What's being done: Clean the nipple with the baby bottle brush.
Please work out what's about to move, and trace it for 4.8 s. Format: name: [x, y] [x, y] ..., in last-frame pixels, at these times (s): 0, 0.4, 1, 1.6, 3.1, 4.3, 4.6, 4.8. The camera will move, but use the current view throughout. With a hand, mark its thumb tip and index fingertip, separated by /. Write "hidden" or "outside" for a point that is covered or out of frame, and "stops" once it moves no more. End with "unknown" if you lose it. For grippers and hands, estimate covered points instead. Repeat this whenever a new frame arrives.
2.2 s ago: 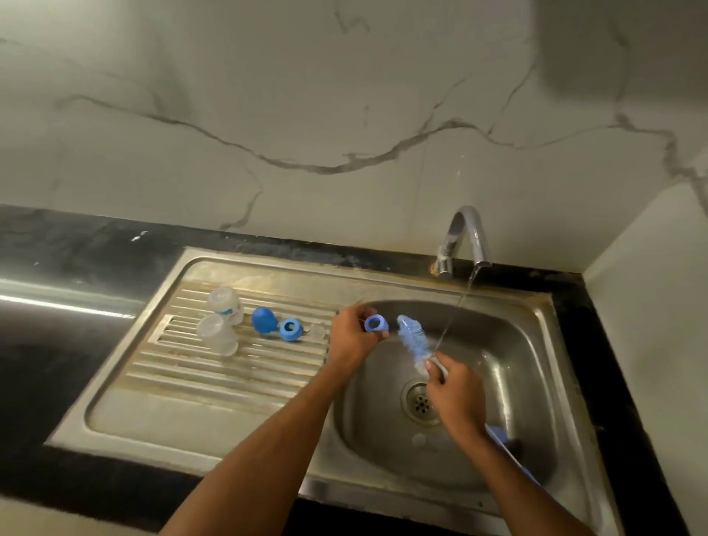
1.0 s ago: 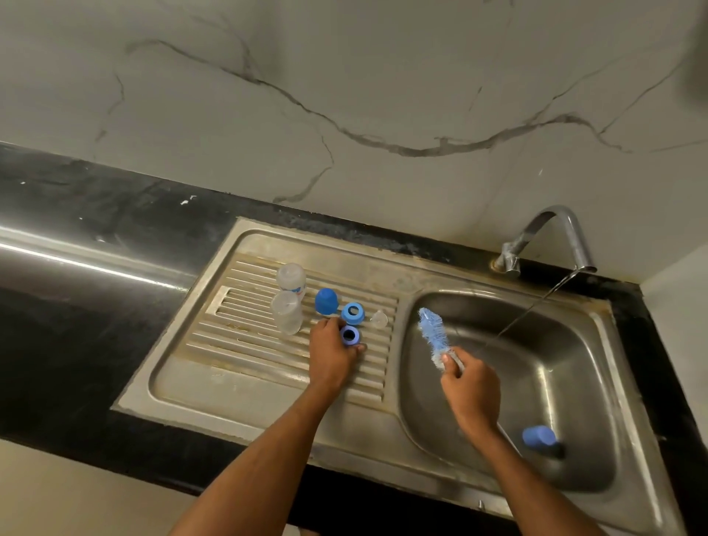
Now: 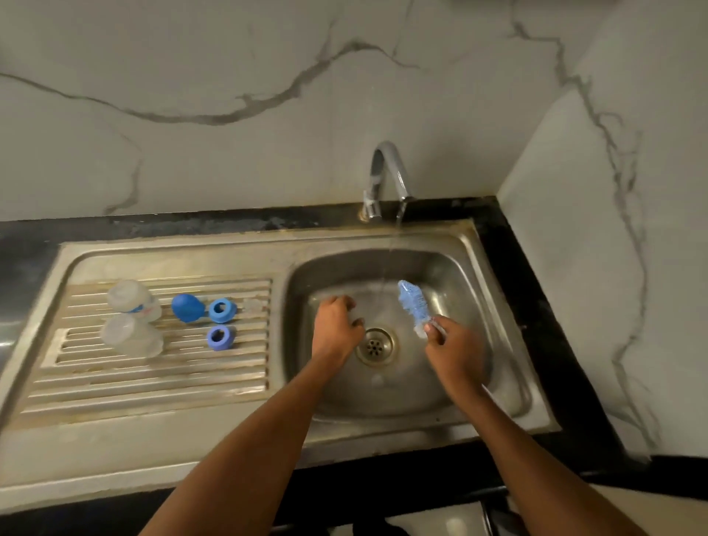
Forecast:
blue baby bottle brush: [415, 303] [431, 310] [425, 299] [424, 279] [394, 279] [395, 284] [394, 278] [396, 285]
clear bottle nipple: [377, 380] hidden hidden [391, 262] [372, 256] [380, 262] [380, 254] [380, 266]
left hand: [359, 322]/[353, 306] [388, 369]/[386, 364] [384, 344]/[392, 341] [377, 272]/[383, 270] [377, 264]/[379, 266] [380, 261]/[384, 274] [382, 259]/[390, 264] [378, 276]/[383, 280]
right hand: [431, 329]/[428, 330] [444, 332]/[443, 329] [440, 318]/[439, 317] [439, 299]/[434, 301] [415, 293]/[411, 289] [408, 304]/[408, 297] [410, 295]/[402, 299] [413, 293]/[410, 299]

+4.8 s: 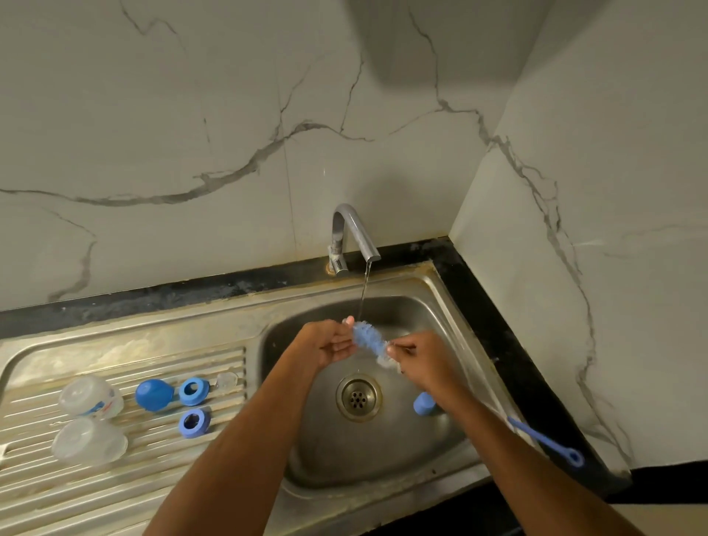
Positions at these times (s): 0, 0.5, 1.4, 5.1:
blue baby bottle brush: [371, 339] [368, 333] [368, 337] [369, 323]
right hand: [388, 346]/[385, 351] [388, 350]/[381, 353] [387, 370]/[385, 351] [382, 351]/[382, 358]

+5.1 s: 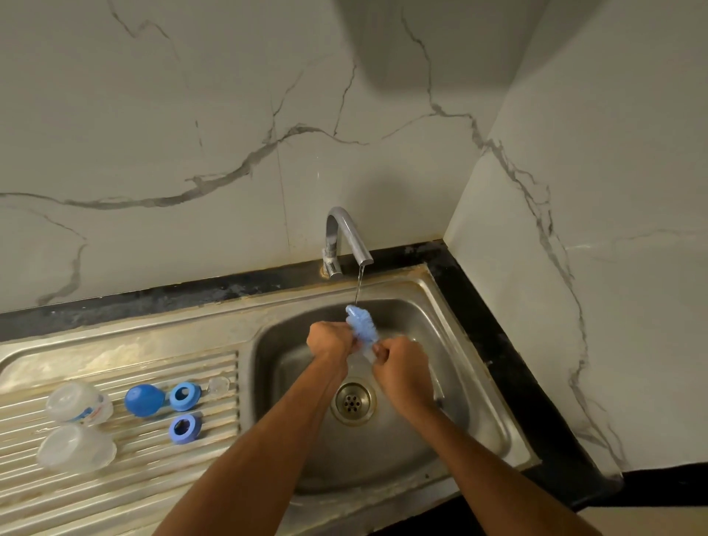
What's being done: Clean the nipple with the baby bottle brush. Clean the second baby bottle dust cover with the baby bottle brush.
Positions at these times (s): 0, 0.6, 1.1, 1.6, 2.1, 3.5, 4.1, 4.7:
blue baby bottle brush: [363, 327] [365, 325] [369, 324] [394, 331] [388, 330] [305, 362] [274, 370] [283, 366]
clear bottle nipple: hidden [349, 329] [354, 318] [358, 307] [366, 306] [262, 371] [222, 410] [225, 402]
left hand: [340, 327]/[343, 328] [347, 347]/[355, 332] [356, 337]/[360, 333] [358, 311]/[364, 308] [358, 307]/[357, 300] [262, 366]/[259, 360] [219, 414]/[222, 399] [231, 404]/[226, 391]
right hand: [375, 355]/[376, 363] [377, 342]/[378, 358] [380, 345]/[377, 359] [406, 350]/[403, 368] [401, 351]/[399, 368] [326, 375]/[329, 387] [297, 383]/[301, 394] [303, 379]/[305, 390]

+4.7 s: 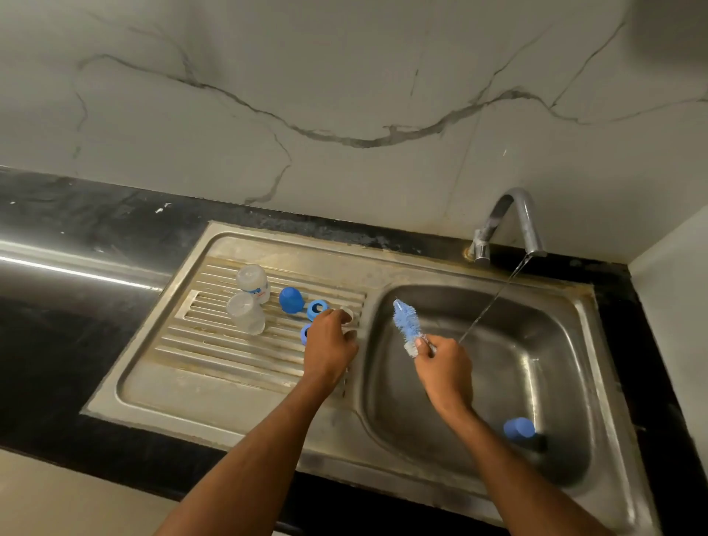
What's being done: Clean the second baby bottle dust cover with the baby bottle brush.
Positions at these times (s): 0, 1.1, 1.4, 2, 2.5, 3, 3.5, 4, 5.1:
blue baby bottle brush: [407, 322] [582, 383] [580, 383] [509, 315] [534, 342] [536, 348] [511, 324] [491, 312] [470, 313]
periwinkle bottle dust cover: [519, 429] [519, 429] [538, 424] [461, 358] [471, 315] [482, 305] [485, 320] [465, 315] [448, 317]
left hand: [352, 333]/[351, 321] [533, 420]/[526, 406] [539, 436]/[537, 429] [471, 347]/[468, 346] [463, 300]/[475, 315] [492, 295]/[489, 304] [484, 320]/[492, 310] [461, 308]/[475, 307] [450, 295]/[457, 304]
right hand: [422, 341]/[419, 352] [594, 408]/[585, 421] [594, 405]/[588, 413] [525, 335]/[519, 346] [549, 367]/[541, 375] [548, 373]/[539, 379] [517, 353]/[508, 364] [486, 344]/[480, 345] [473, 343]/[469, 341]

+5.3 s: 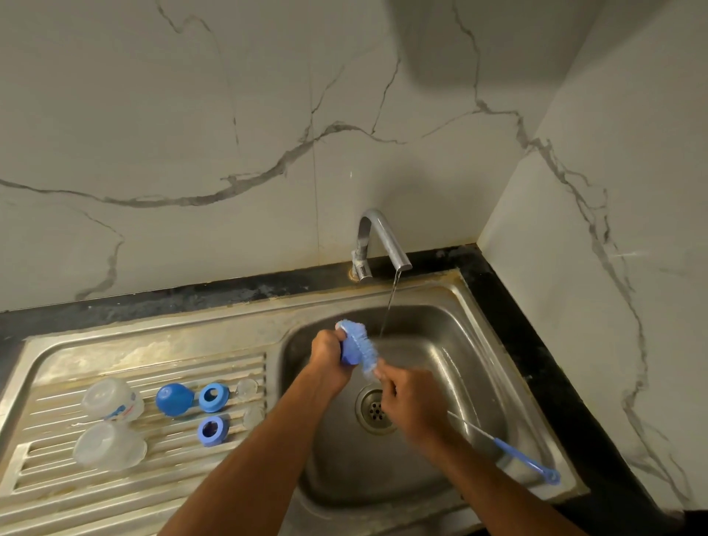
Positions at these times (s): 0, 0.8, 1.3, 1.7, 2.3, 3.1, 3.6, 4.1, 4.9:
blue baby bottle brush: [362, 345] [367, 339] [367, 342] [373, 334] [370, 343] [370, 338] [379, 351] [382, 341] [380, 350]
periwinkle bottle dust cover: [350, 350] [355, 348] [353, 345] [359, 342] [363, 343] [352, 346] [364, 338] [368, 320] [365, 329]
left hand: [347, 331]/[355, 332] [350, 322]/[363, 327] [351, 325]/[360, 323] [341, 313]/[369, 323] [360, 318]/[380, 332] [329, 315]/[358, 329] [355, 324]/[366, 327] [353, 317]/[365, 312] [355, 318]/[366, 314]
right hand: [381, 374]/[375, 370] [386, 369]/[379, 359] [391, 372]/[381, 357] [391, 364]/[385, 356] [391, 370]/[383, 362] [389, 358]/[386, 362] [396, 379]/[392, 367] [390, 353]/[389, 356] [393, 365]/[399, 375]

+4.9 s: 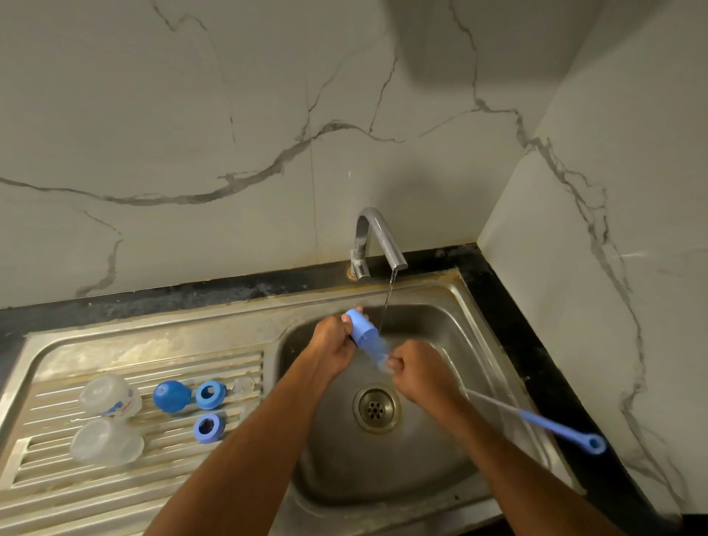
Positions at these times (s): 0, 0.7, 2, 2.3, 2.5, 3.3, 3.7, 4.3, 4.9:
blue baby bottle brush: [376, 349] [381, 335] [382, 336] [380, 335] [386, 334] [374, 346] [380, 337] stops
periwinkle bottle dust cover: [362, 328] [365, 321] [371, 313] [367, 312] [372, 317] [362, 327] [367, 321] stops
right hand: [388, 364]/[395, 375] [401, 347]/[402, 345] [395, 351]/[397, 353] [388, 339]/[382, 347] [404, 349]/[403, 346] [383, 346]/[380, 356] [386, 354]/[390, 358] stops

